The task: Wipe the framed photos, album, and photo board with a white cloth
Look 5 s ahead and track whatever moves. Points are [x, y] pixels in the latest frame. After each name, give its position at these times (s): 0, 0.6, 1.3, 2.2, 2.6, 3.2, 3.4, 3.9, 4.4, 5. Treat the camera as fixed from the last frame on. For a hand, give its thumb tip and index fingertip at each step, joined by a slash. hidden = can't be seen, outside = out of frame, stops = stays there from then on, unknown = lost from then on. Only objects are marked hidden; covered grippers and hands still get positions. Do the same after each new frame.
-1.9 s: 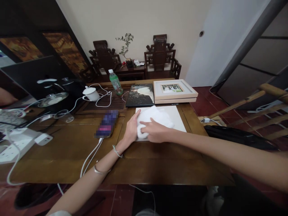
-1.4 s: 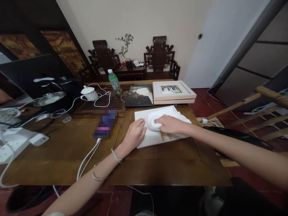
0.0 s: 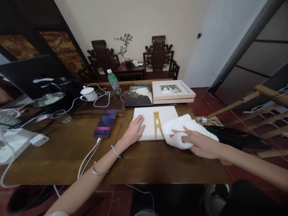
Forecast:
white cloth: [184, 131] [174, 111] [182, 125] [185, 132] [177, 119] [165, 121] [169, 133] [161, 113] [166, 127] [160, 113]
right hand: [195, 146]/[186, 149] [175, 116]/[171, 117] [186, 134]/[181, 135] [191, 145]/[185, 148] [177, 124]/[173, 125] [162, 133]/[154, 132] [166, 149]/[158, 150] [158, 120]/[153, 121] [163, 142]/[153, 142] [155, 121]/[149, 121]

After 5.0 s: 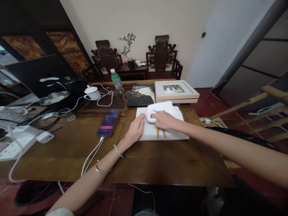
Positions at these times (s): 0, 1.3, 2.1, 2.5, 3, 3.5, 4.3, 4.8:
white cloth: [163, 113] [148, 111] [189, 134] [178, 113] [183, 122] [182, 121] [187, 138] [172, 114]
right hand: [157, 121]/[152, 121] [144, 114]/[140, 116] [198, 145]/[191, 148] [178, 117]/[175, 119] [185, 132]/[180, 133] [182, 126]/[180, 127] [192, 148]/[184, 150] [168, 114]/[163, 114]

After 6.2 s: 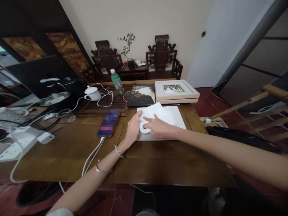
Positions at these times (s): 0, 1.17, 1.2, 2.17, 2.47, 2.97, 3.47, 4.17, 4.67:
white cloth: [155, 118] [150, 109] [153, 109] [172, 109] [179, 110] [186, 129] [186, 124] [169, 127] [167, 120]
left hand: [138, 117]/[143, 112] [145, 125]/[149, 121] stops
right hand: [153, 131]/[146, 133] [145, 111]/[142, 112] [147, 111]/[144, 111] unknown

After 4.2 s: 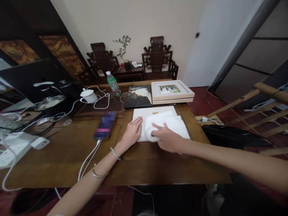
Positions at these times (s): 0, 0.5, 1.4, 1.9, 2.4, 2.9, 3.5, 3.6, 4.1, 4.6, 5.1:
white cloth: [165, 127] [163, 120] [167, 137] [154, 114] [160, 133] [152, 111] [171, 113] [175, 114] [183, 131] [174, 110] [186, 135]
left hand: [142, 126]/[145, 120] [141, 126]/[145, 120] [141, 126]/[145, 120] [137, 119]/[141, 113] [141, 121]/[145, 118] [143, 127]/[147, 121] unknown
right hand: [161, 141]/[153, 140] [160, 129]/[155, 129] [164, 150]/[155, 151] [149, 124]/[142, 123] [160, 147]/[155, 151] [145, 113]/[142, 113] unknown

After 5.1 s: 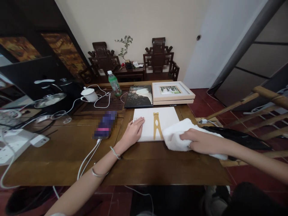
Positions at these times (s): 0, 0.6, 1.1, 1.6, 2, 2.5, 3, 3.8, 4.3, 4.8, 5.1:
white cloth: [187, 136] [170, 114] [171, 137] [161, 117] [154, 133] [161, 115] [154, 111] [186, 132] [173, 109] [183, 132] [186, 135]
right hand: [193, 145]/[187, 147] [166, 116]/[160, 115] [172, 151]/[164, 154] [155, 125]/[149, 124] [158, 147]/[152, 152] [158, 117]/[153, 119] [152, 111]/[149, 111] [190, 138]/[187, 140] [173, 111]/[170, 112] [188, 140]/[183, 142] [190, 139]/[183, 141]

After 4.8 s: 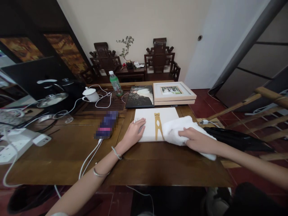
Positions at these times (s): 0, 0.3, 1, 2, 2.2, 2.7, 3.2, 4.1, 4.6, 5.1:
white cloth: [184, 133] [187, 135] [164, 122] [152, 118] [153, 132] [178, 114] [187, 139] [178, 118] [186, 130] [160, 118]
left hand: [144, 127]/[148, 123] [144, 127]/[148, 123] [144, 127]/[148, 122] [134, 117]/[140, 112] [136, 118]/[142, 114] [144, 127]/[148, 122] [144, 127]/[148, 123] [144, 127]/[149, 123] [144, 126]/[148, 123] [141, 121]/[144, 115]
right hand: [189, 141]/[184, 142] [191, 140]/[185, 142] [159, 132]/[152, 131] [148, 131]/[141, 131] [155, 147]/[148, 152] [177, 121]/[175, 122] [193, 149]/[186, 152] [176, 122]/[175, 123] [183, 132]/[181, 133] [156, 129]/[148, 128]

